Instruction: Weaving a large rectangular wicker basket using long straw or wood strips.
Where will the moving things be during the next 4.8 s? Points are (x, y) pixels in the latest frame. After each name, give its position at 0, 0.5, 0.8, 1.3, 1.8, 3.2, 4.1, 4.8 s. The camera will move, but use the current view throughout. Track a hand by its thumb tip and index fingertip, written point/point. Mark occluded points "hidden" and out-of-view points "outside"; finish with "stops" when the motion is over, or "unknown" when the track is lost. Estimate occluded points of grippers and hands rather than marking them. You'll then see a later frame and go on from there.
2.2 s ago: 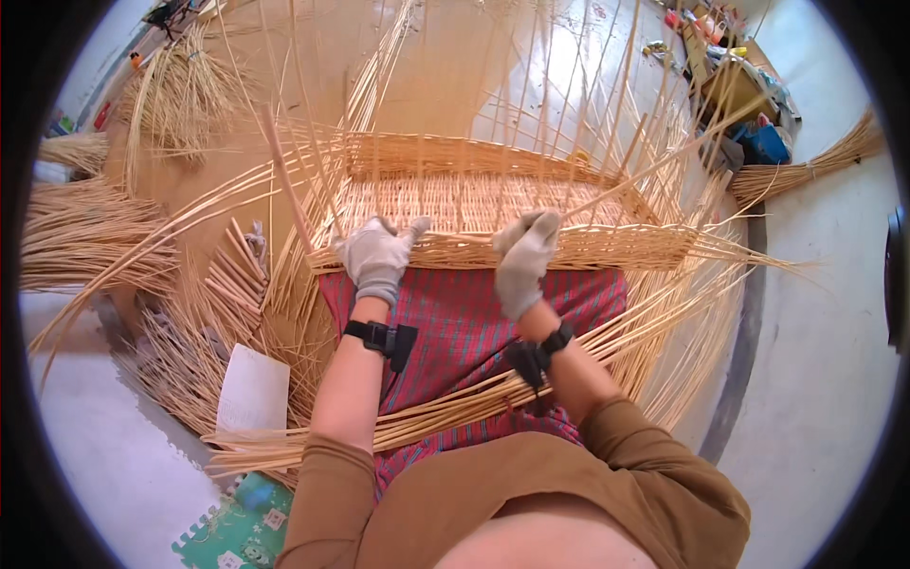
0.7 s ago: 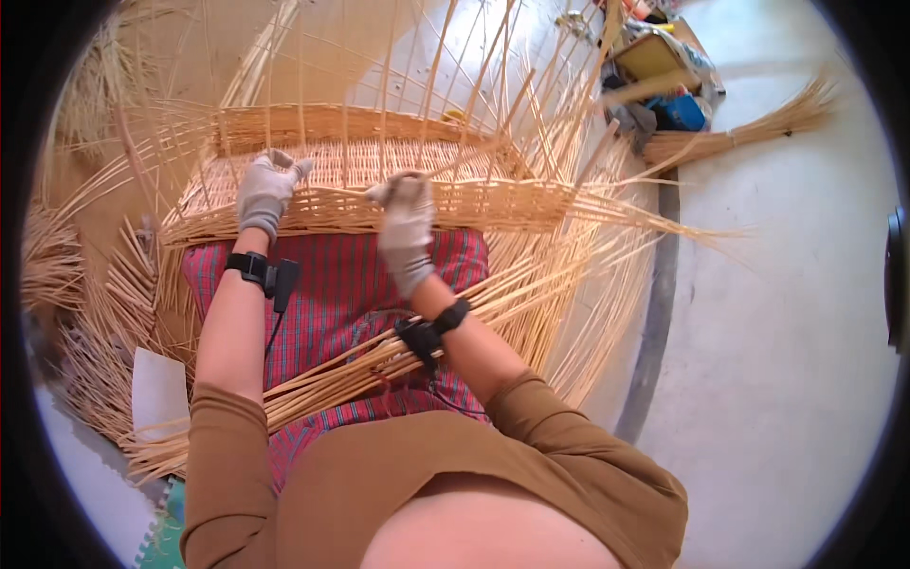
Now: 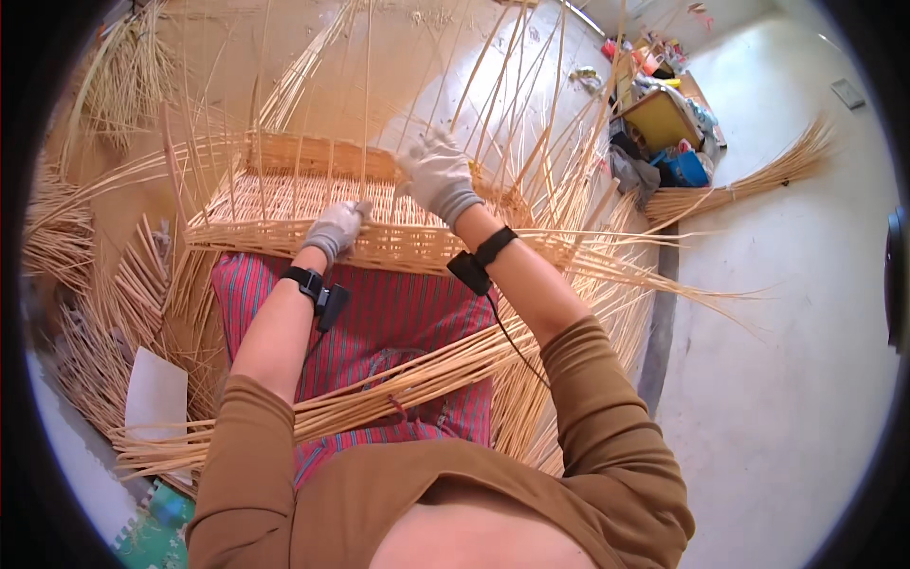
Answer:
rectangular wicker basket: (363, 206) (370, 208) (368, 204) (370, 205) (376, 207) (382, 215) (382, 213) (401, 221)
long wicker weaving strip: (448, 100) (558, 171) (370, 77) (391, 130) (530, 178) (487, 114) (517, 99) (595, 201)
left hand: (370, 203)/(363, 222) (385, 229)/(369, 237) (376, 218)/(368, 232) (372, 213)/(363, 225) (388, 221)/(376, 218) (416, 211)/(410, 220) (422, 213)/(411, 220) (441, 206)/(407, 204)
right hand: (404, 192)/(411, 167) (467, 220)/(471, 212) (383, 128)/(381, 98) (386, 177)/(385, 155) (483, 200)/(459, 203) (450, 162)/(456, 124) (477, 150)/(513, 117) (522, 225)/(518, 216)

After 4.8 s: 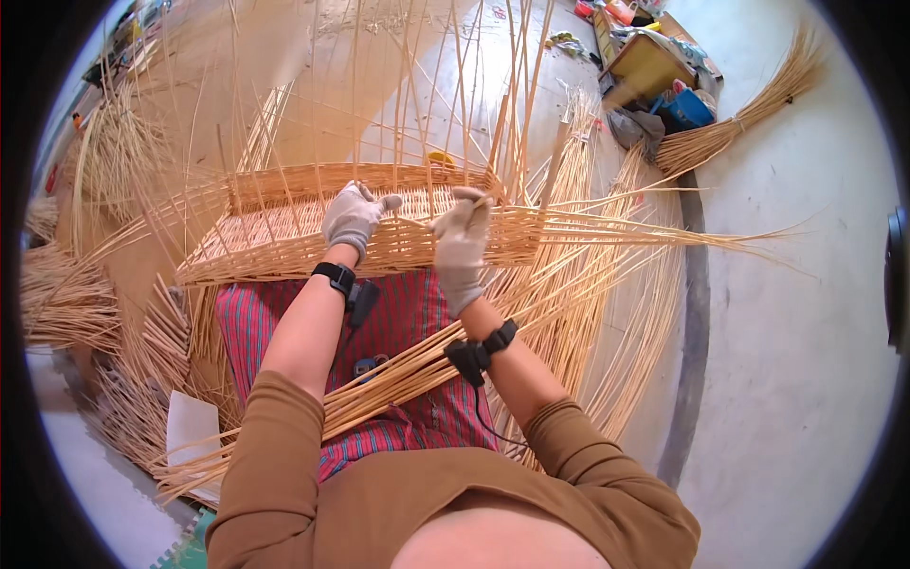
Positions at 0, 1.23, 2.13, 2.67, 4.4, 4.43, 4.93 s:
rectangular wicker basket: (363, 225) (349, 229) (350, 226) (353, 232) (344, 238) (345, 236) (358, 227)
long wicker weaving strip: (547, 149) (506, 127) (623, 181) (667, 204) (634, 204) (634, 204) hidden
left hand: (398, 201)/(366, 207) (439, 205)/(425, 214) (449, 193)/(450, 172) (490, 189)/(481, 206) (513, 149)/(501, 145) (530, 145)/(515, 138) (375, 326)/(377, 325)
right hand: (473, 197)/(467, 189) (463, 179)/(485, 148) (541, 210)/(537, 204) (576, 204)/(583, 202) (502, 204)/(526, 202) (503, 204)/(525, 205) (520, 201)/(549, 186)

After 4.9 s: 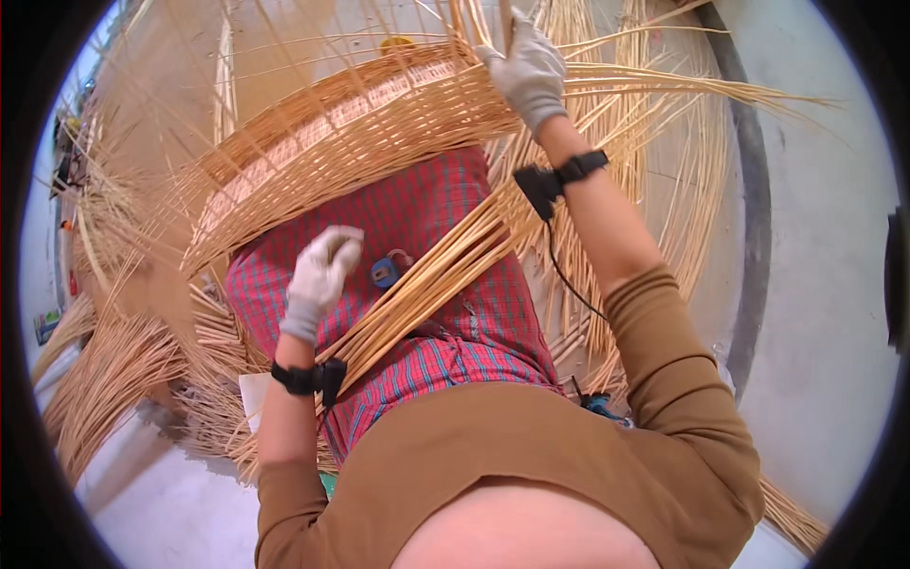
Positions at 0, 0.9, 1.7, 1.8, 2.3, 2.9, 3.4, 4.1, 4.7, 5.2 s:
blue tape measure: (385, 272) (363, 241) (348, 98) (317, 83) (211, 108) (490, 3) outside outside outside (399, 264)
left hand: (360, 245)/(365, 242) (325, 299)/(333, 283) (142, 271)/(142, 263) (133, 262)/(127, 256) (112, 238)/(103, 221) (121, 246)/(114, 233) (106, 243)/(108, 233) (111, 249)/(109, 239) (118, 239)/(104, 233) (330, 288)/(333, 277)
right hand: (486, 46)/(517, 18) (334, 281)/(340, 257) (291, 129)/(312, 128) (254, 114)/(277, 110) (158, 143)/(173, 133) outside outside outside outside (389, 283)/(394, 279)

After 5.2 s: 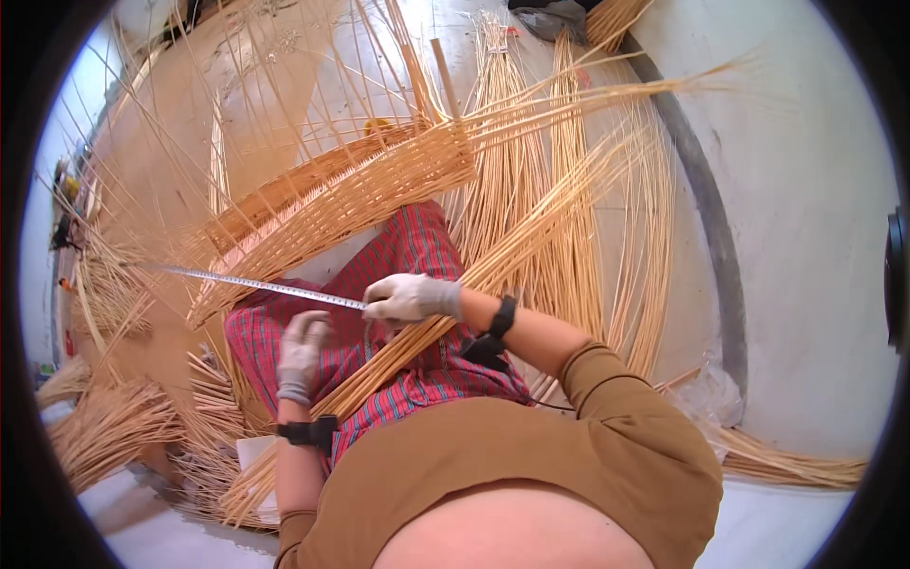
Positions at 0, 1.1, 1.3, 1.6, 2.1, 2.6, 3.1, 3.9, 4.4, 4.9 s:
rectangular wicker basket: (334, 206) (334, 206) (341, 215) (344, 227) (353, 233) (340, 217) (332, 211) (312, 196) (243, 227) (223, 280)
blue tape measure: (378, 306) (386, 348) (386, 348) (386, 348) (386, 348) (386, 348) (363, 360) (377, 320) (402, 304) hidden
left hand: (321, 330)/(324, 323) (272, 303)/(279, 300) (185, 291)/(183, 289) (175, 317)/(182, 328) (183, 339)/(189, 339) (181, 298)/(170, 298) (405, 171)/(415, 149) (406, 128)/(400, 73) (122, 280)/(77, 246) (224, 381)/(107, 337)
right hand: (368, 312)/(374, 313) (445, 150)/(444, 128) (449, 62)/(468, 46) (422, 50)/(430, 71) (428, 55)/(442, 72) (419, 68)/(434, 72) (386, 369)/(365, 357) (361, 328)/(358, 319) (388, 297)/(383, 298) (434, 157)/(436, 165)

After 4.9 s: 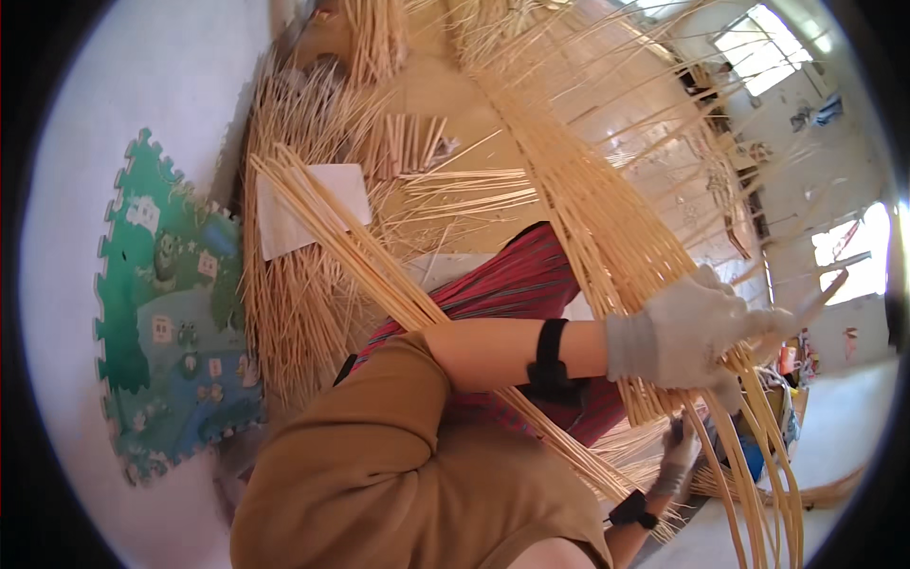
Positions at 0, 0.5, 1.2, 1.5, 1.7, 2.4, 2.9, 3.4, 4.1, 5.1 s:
rectangular wicker basket: (611, 242) (621, 258) (657, 324) (697, 332) (701, 367) (662, 299) (651, 309) (661, 302) (663, 310) (660, 311)
blue tape measure: hidden hidden hidden (681, 521) (706, 526) (727, 382) (715, 390) (722, 384) (695, 384) (695, 234)
left hand: (724, 396)/(779, 313) (727, 406)/(761, 340) (693, 514)/(731, 475) (712, 503)/(741, 468) (755, 409)/(766, 401) (642, 171)/(648, 182) (619, 173)/(627, 183) (623, 160)/(633, 172) (591, 230)/(594, 228) (591, 297)/(618, 280)
right hand: (686, 421)/(678, 420) (721, 444)/(719, 430) (705, 472)/(707, 466) (696, 500)/(702, 501) (713, 511)/(715, 518) (725, 373)/(733, 380) (711, 380)/(720, 391) (712, 378)/(724, 379) (694, 380)/(708, 383) (685, 232)/(683, 232)

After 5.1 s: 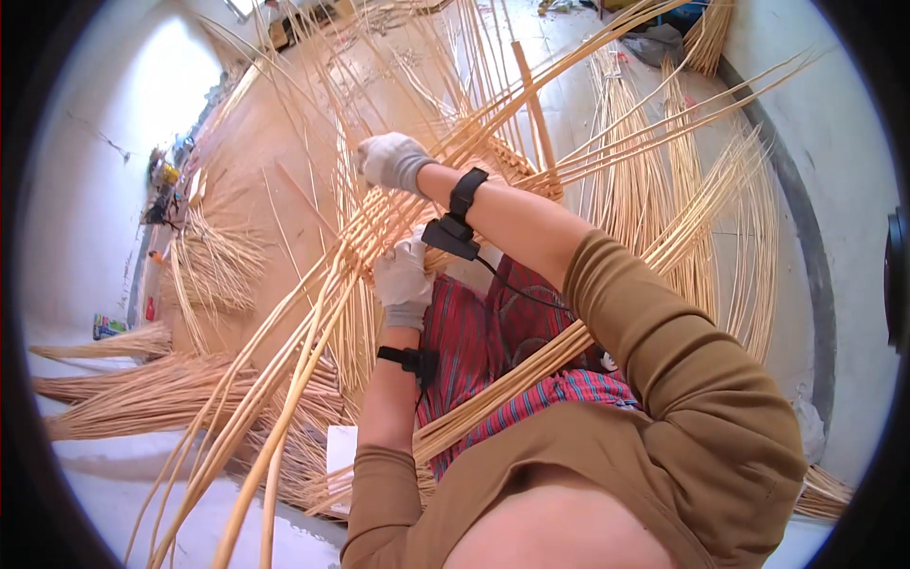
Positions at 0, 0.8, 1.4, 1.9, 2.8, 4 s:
rectangular wicker basket: (455, 192) (443, 212) (452, 207) (456, 204) (448, 198) (448, 198)
blue tape measure: (361, 159) (609, 354) (609, 354) (609, 354) (504, 313) (549, 43)
left hand: (435, 270)/(419, 240) (410, 289)/(384, 263) (362, 261)/(365, 266) (359, 257)/(370, 269) (467, 319)/(464, 317) (282, 193)/(275, 172)
right hand: (361, 171)/(366, 165) (494, 160)/(502, 151) (518, 127)/(529, 125) (525, 138)/(533, 131) (505, 313)/(503, 306) (535, 48)/(538, 46)

